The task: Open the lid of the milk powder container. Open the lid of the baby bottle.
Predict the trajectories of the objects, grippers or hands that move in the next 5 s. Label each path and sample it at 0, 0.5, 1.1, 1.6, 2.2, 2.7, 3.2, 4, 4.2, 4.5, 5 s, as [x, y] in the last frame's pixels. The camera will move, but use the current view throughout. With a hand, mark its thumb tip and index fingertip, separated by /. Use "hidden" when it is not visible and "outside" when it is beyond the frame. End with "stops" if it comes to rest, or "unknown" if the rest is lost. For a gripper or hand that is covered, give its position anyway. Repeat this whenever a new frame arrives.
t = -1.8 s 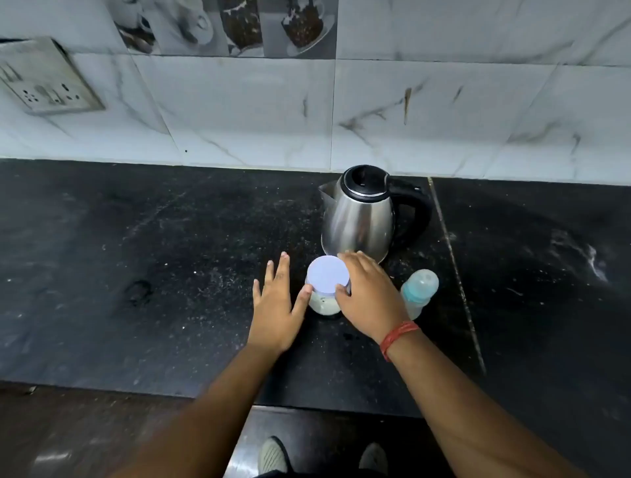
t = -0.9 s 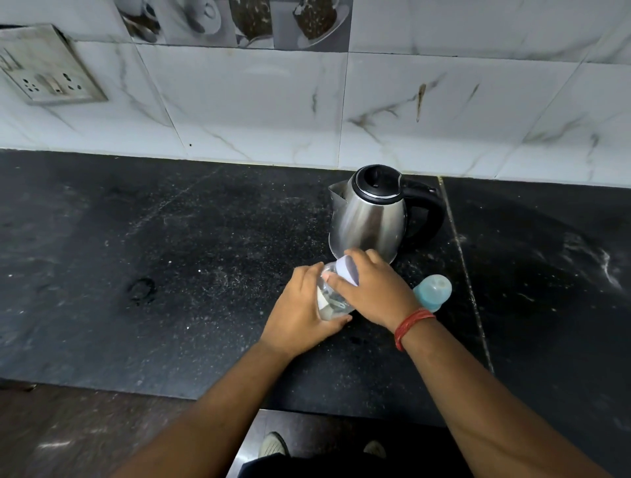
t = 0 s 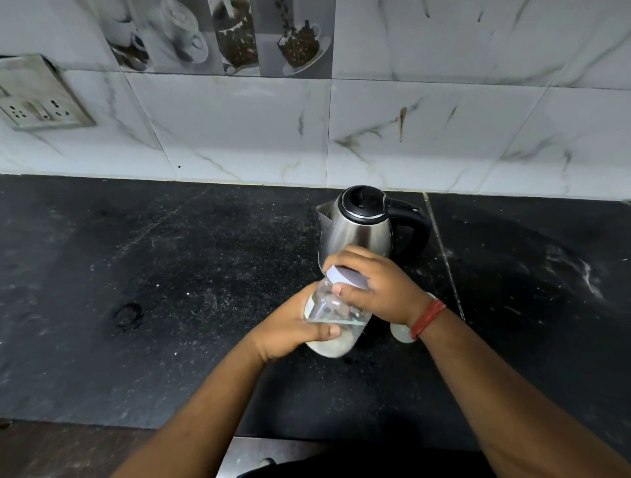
clear milk powder jar: [336, 317] [327, 298] [330, 299] [331, 303] [331, 303] [298, 285] [281, 306] stops
lavender jar lid: [347, 278] [340, 267] [347, 269] [349, 276] [348, 279] [352, 265] [333, 314] [367, 325] stops
clear baby bottle: [403, 330] [403, 330] [403, 330] [403, 330] [403, 330] [403, 330] [403, 330] [403, 330] [403, 330] [417, 329] [386, 305]
clear bottle cap: [424, 305] [424, 305] [424, 305] [424, 305] [424, 305] [424, 305] [424, 305] [424, 305] [424, 305] [423, 308] [413, 278]
blue bottle ring with nipple: [417, 315] [417, 315] [417, 315] [417, 315] [417, 315] [417, 315] [417, 315] [417, 315] [417, 315] [418, 316] [393, 286]
left hand: [343, 334]/[340, 294] [341, 321]/[326, 270] [343, 322]/[328, 271] [339, 329]/[328, 278] [342, 332]/[327, 273] [319, 317]/[289, 267] [293, 335]/[270, 292] [354, 280]/[328, 221] [386, 299]/[377, 251] [394, 326]/[389, 284] [399, 318]/[383, 285]
right hand: [332, 283]/[323, 267] [326, 279]/[330, 247] [336, 288]/[334, 239] [342, 293]/[339, 231] [341, 295]/[335, 237] [337, 281]/[346, 244] [329, 336]/[345, 318] [369, 277]/[378, 257] [403, 292]/[410, 273] [411, 325]/[413, 297] [388, 287]/[396, 273]

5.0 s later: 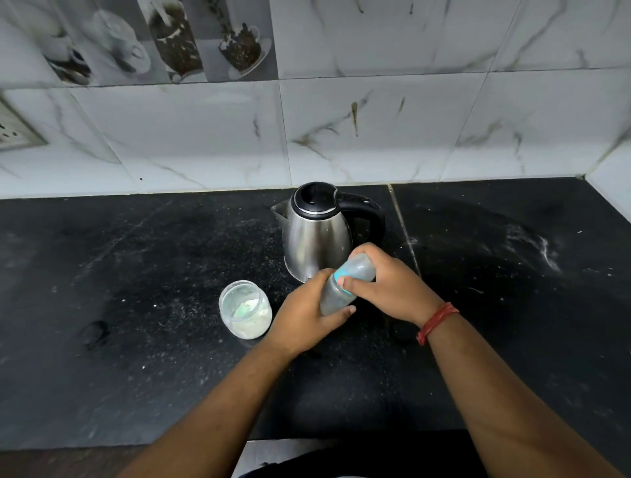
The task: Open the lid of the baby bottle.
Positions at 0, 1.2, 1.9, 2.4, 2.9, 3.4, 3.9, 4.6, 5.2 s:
clear baby bottle: [335, 297] [307, 298] [316, 292] [324, 285] [323, 278] [316, 287] stops
clear bottle cap: [361, 268] [386, 281] [388, 296] [390, 307] stops
blue bottle ring with nipple: [346, 278] [318, 270] [325, 267] [341, 255] [332, 242] [322, 251] stops
left hand: [355, 308]/[340, 277] [329, 301]/[316, 269] [338, 298]/[326, 265] [341, 301]/[343, 266] [344, 287]/[342, 265] [339, 295]/[333, 273] stops
right hand: [341, 280]/[349, 265] [377, 289]/[384, 272] [328, 267]/[330, 257] [313, 261]/[311, 259] [314, 252]/[319, 230] [327, 259]/[327, 219] [331, 263]/[326, 228] [326, 265]/[325, 222] [320, 267]/[324, 223]

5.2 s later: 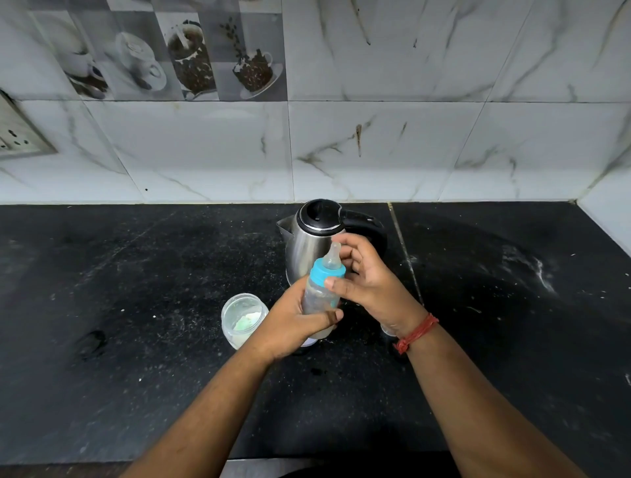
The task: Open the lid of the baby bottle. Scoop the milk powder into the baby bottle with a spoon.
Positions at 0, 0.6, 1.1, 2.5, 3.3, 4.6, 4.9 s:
clear milk powder jar: [244, 320] [244, 320] [244, 320] [244, 320] [247, 320] [281, 297] [284, 297]
clear baby bottle: [319, 305] [323, 291] [337, 307] [332, 322] stops
blue bottle ring with nipple: [328, 271] [364, 254] [372, 308] hidden [369, 322] stops
mint green measuring spoon: [245, 321] [245, 321] [245, 321] hidden [247, 319] [279, 292] [281, 298]
left hand: [341, 313]/[335, 285] [344, 304]/[331, 273] [346, 321]/[343, 294] [276, 279]/[270, 260] [259, 343]/[244, 296] [297, 320]/[275, 272] [300, 318]/[278, 271]
right hand: [326, 283]/[331, 240] [357, 268]/[361, 242] [368, 320]/[370, 295] [322, 289]/[317, 262] [272, 328]/[256, 309] [307, 313]/[295, 304] [309, 319]/[305, 311]

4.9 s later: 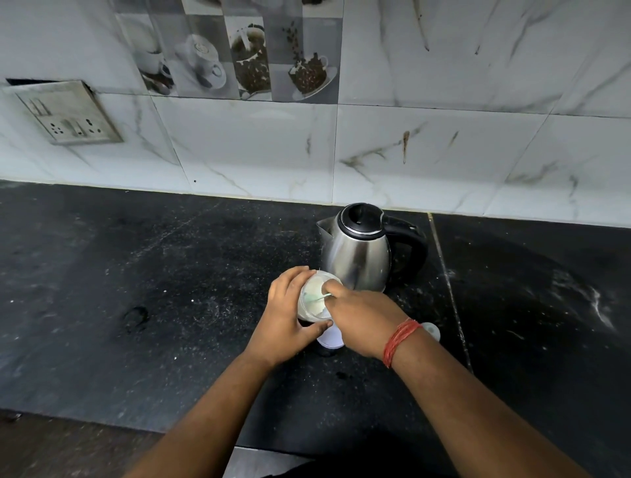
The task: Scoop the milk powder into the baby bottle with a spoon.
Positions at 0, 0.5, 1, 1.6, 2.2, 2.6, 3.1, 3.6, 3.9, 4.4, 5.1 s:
clear milk powder jar: [317, 297] [312, 297] [308, 296] [289, 302] [282, 308] stops
clear baby bottle: [365, 328] [365, 328] [365, 328] [365, 328] [365, 328] [365, 328] [372, 321] [372, 313] [364, 304] [351, 297] [350, 295]
mint green measuring spoon: [315, 298] [309, 299] [305, 290] [295, 287] [304, 282] [359, 277] [411, 291] [415, 286] [394, 283] [372, 281] [365, 287]
left hand: [332, 320]/[315, 270] [326, 319]/[311, 270] [319, 320]/[299, 270] [302, 320]/[281, 278] [288, 307]/[259, 274] [325, 289]/[316, 268] [382, 338]/[367, 298] [384, 327]/[377, 297] [376, 318]/[368, 285] [365, 311]/[357, 279] [365, 309]/[357, 277]
right hand: [341, 322]/[338, 313] [337, 325]/[315, 309] [341, 309]/[314, 291] [334, 303]/[313, 290] [340, 296]/[324, 286] [391, 286]/[380, 283] [438, 298]/[432, 297] [436, 289]/[437, 286] [416, 281]/[417, 278] [385, 278]/[383, 274] [387, 295]/[371, 292]

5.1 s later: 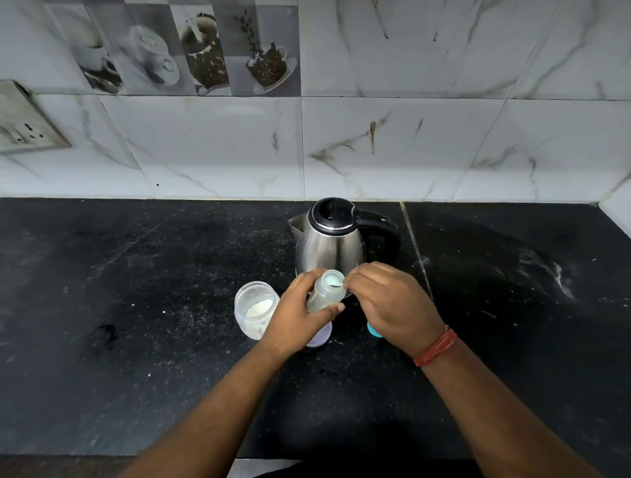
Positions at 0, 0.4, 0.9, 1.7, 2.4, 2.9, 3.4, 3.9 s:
clear baby bottle: [326, 293] [335, 292] [348, 307] [351, 312] stops
mint green measuring spoon: [339, 284] [347, 282] [388, 271] [385, 276] [265, 289] [254, 305] [258, 305] [261, 304]
left hand: [343, 305]/[332, 274] [348, 304]/[339, 274] [358, 321]/[353, 295] [350, 323]/[336, 290] [267, 320]/[240, 286] [265, 322]/[245, 290] [293, 302]/[285, 276] [354, 323]/[343, 289]
right hand: [362, 289]/[345, 288] [367, 279]/[359, 279] [410, 275]/[414, 269] [406, 275]/[409, 269] [271, 277]/[270, 277] [260, 292]/[256, 287] [376, 253]/[374, 245] [391, 256]/[405, 235]

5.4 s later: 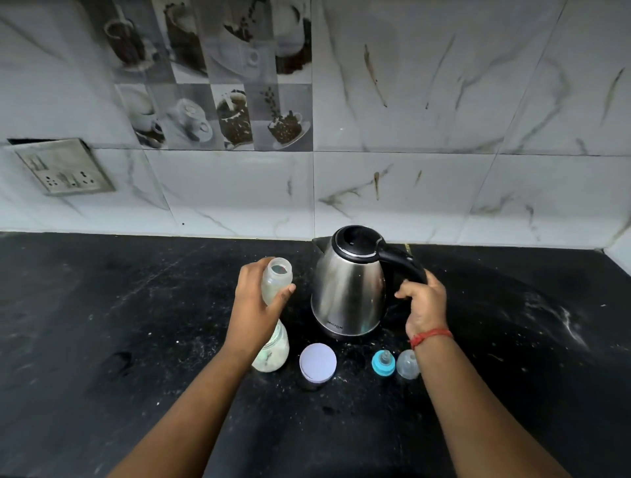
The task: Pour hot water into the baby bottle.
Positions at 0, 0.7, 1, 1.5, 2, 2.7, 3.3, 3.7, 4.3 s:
clear baby bottle: [276, 283] [287, 292] [287, 302] [287, 307] [288, 302] [289, 288] [291, 277] [294, 275] [298, 273]
steel electric kettle: [352, 281] [370, 302] [371, 315] [374, 316] [379, 304] [378, 282] [377, 267] [377, 263] [377, 259]
left hand: [291, 288]/[278, 262] [301, 300]/[289, 271] [299, 310]/[291, 281] [300, 316]/[292, 285] [301, 311]/[293, 279] [302, 297]/[294, 267] [305, 287]/[295, 257] [307, 284]/[297, 256] [311, 280]/[302, 253]
right hand: [396, 297]/[401, 281] [422, 294]/[420, 276] [423, 306]/[421, 287] [426, 297]/[430, 282] [424, 278]/[424, 262] [423, 251]/[422, 236] [416, 236]/[413, 221] stops

